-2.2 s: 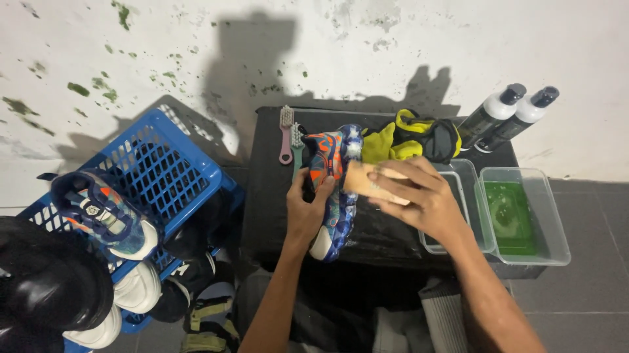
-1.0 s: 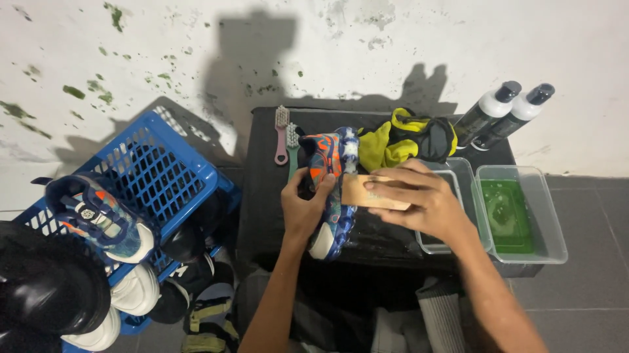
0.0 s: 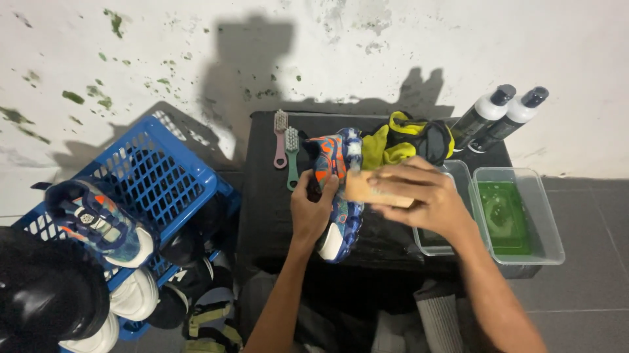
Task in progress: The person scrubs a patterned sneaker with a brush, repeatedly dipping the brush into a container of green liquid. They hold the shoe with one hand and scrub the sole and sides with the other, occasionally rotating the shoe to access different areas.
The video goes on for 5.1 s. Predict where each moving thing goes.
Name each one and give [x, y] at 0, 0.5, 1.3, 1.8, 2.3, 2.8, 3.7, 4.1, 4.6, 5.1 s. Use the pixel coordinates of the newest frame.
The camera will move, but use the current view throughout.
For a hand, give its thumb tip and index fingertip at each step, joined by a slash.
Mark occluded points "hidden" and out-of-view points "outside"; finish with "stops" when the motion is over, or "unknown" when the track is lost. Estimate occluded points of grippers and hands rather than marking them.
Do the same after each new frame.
blue and orange patterned sneaker: [338, 194] [335, 187] [329, 181] [329, 178] [334, 180] [335, 183] [328, 180] stops
wooden scrub brush: [379, 189] [372, 206] [361, 227] [358, 224] [367, 203] [373, 195] [375, 204] [378, 207] [361, 230] [361, 225]
left hand: [335, 178]/[327, 175] [329, 168]/[320, 169] [328, 164]/[317, 170] [328, 166]/[316, 170] [333, 167]/[321, 170] [332, 166]/[323, 172] [325, 160]/[316, 166] stops
right hand: [371, 206]/[369, 188] [362, 216]/[358, 199] [351, 227]/[354, 211] [354, 243]/[349, 226] [363, 220]/[361, 204] [370, 209]/[365, 194] [373, 214]/[368, 201] [375, 220]/[371, 205] [361, 244]/[356, 230] [362, 237]/[363, 225]

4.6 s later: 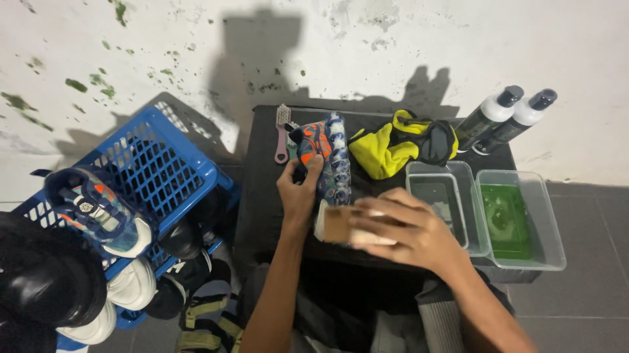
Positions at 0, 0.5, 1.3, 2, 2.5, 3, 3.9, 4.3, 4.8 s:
blue and orange patterned sneaker: [329, 175] [326, 173] [326, 171] [324, 170] [320, 169] [322, 174] [344, 201] [345, 206] [342, 207]
wooden scrub brush: [359, 227] [359, 221] [342, 239] [337, 246] [336, 242] [355, 213] [408, 145] [399, 156] [407, 154]
left hand: [326, 154]/[320, 160] [324, 156]/[318, 161] [312, 159]/[311, 160] [316, 155]/[308, 159] [309, 156]/[304, 160] [320, 159]/[315, 164] [348, 192]/[333, 182] [350, 198]/[333, 188] [345, 203]/[330, 192]
right hand: [358, 240]/[353, 226] [360, 233]/[361, 222] [344, 255]/[339, 237] [336, 261]/[329, 247] [333, 253]/[335, 245] [353, 226]/[358, 217] [399, 156]/[412, 134] [388, 163]/[398, 145] [402, 159]/[407, 143]

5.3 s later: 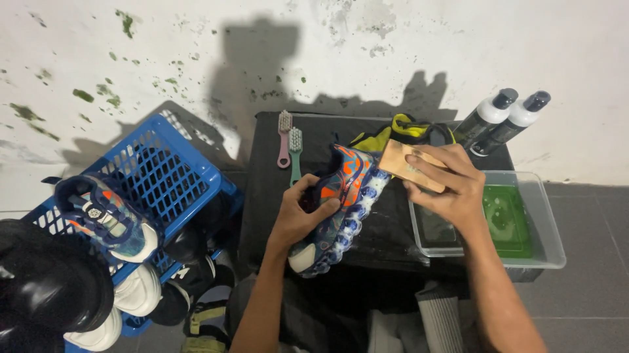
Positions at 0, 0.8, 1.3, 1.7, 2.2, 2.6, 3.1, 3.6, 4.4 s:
wooden scrub brush: [412, 167] [400, 181] [392, 176] [386, 168] [390, 174] [392, 173] [393, 172] [384, 190] [375, 187]
left hand: [342, 200]/[331, 190] [346, 195]/[337, 188] [342, 190]/[332, 183] [342, 189]/[329, 184] [346, 192]/[333, 187] [349, 191]/[337, 186] [347, 188]/[335, 184] [347, 190]/[335, 185] [334, 184]/[323, 183]
right hand: [404, 175]/[406, 160] [392, 191]/[391, 176] [387, 185]/[389, 171] [383, 176]/[386, 161] [384, 182]/[384, 167] [386, 185]/[388, 169] [386, 182]/[388, 169] [377, 199]/[374, 185] [368, 198]/[370, 182]

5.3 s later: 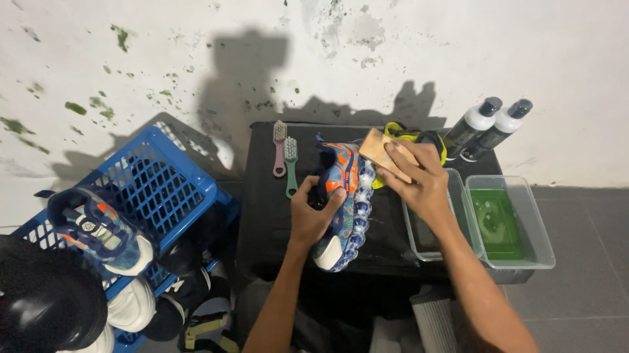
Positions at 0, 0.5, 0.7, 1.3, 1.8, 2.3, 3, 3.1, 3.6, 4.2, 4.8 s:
blue and orange patterned sneaker: [344, 205] [339, 198] [340, 196] [340, 194] [344, 198] [344, 197] [354, 206] [357, 208] [360, 217] [361, 218] [356, 212]
wooden scrub brush: [388, 157] [388, 168] [393, 155] [393, 165] [387, 162] [391, 156] [404, 148] [408, 142] [421, 159] [417, 164] [413, 160]
left hand: [346, 189]/[333, 186] [335, 182]/[325, 183] [336, 183]/[325, 182] [340, 181]/[326, 181] [344, 186]/[331, 184] [344, 185]/[332, 184] [356, 196]/[340, 192] [357, 198]/[343, 194] [365, 209]/[352, 199] [365, 212]/[353, 201] [358, 206]/[344, 196]
right hand: [377, 167]/[385, 147] [376, 179]/[385, 158] [385, 163]/[394, 144] [383, 177]/[391, 157] [379, 173]/[385, 154] [384, 166]/[389, 149] [392, 156]/[401, 139] [401, 148]/[409, 132] [426, 158]/[422, 148] [416, 177]/[414, 153] [403, 171]/[410, 153]

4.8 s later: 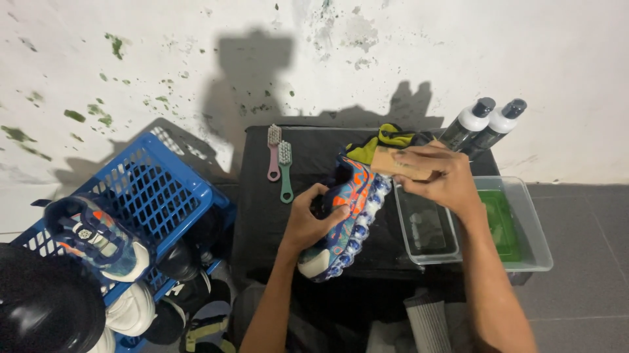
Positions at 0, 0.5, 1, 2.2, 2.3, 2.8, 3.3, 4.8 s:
blue and orange patterned sneaker: [347, 217] [343, 216] [333, 209] [338, 201] [335, 201] [347, 212] stops
wooden scrub brush: [402, 164] [398, 162] [372, 180] [372, 167] [351, 193] [396, 155] [388, 156] [371, 167]
left hand: [349, 211]/[334, 201] [347, 206]/[332, 200] [335, 196]/[317, 193] [313, 186]/[337, 181] [310, 185]/[345, 181] [319, 191]/[351, 188] [323, 193]/[348, 189] [318, 191]/[357, 189]
right hand: [392, 175]/[399, 157] [392, 169]/[396, 157] [364, 190]/[366, 176] [368, 181]/[376, 157] [352, 206]/[350, 195] [390, 171]/[403, 147] [381, 168]/[392, 149] [367, 175]/[373, 153]

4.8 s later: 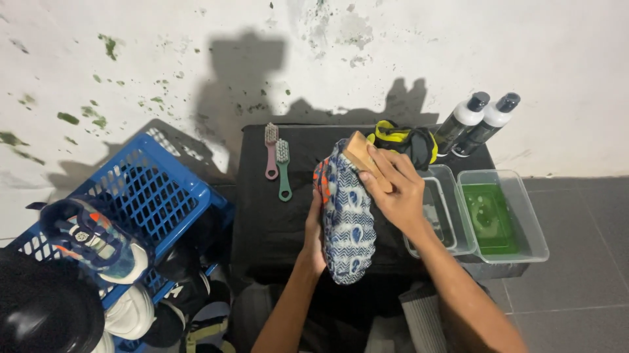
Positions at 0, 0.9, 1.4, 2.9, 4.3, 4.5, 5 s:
blue and orange patterned sneaker: [347, 211] [341, 208] [343, 218] [333, 197] [341, 194] stops
wooden scrub brush: [369, 162] [366, 163] [368, 153] [363, 178] [361, 175] [348, 182] [346, 184]
left hand: [316, 186]/[355, 185] [307, 188]/[340, 177] [307, 179]/[340, 174] [301, 160]/[329, 162] [316, 166]/[340, 159] [312, 170]/[334, 164] [316, 174]/[332, 172]
right hand: [364, 170]/[370, 148] [364, 171]/[369, 150] [363, 165]/[373, 145] [358, 194]/[362, 180] [353, 185]/[360, 173] [343, 196]/[347, 180] [346, 196]/[346, 183]

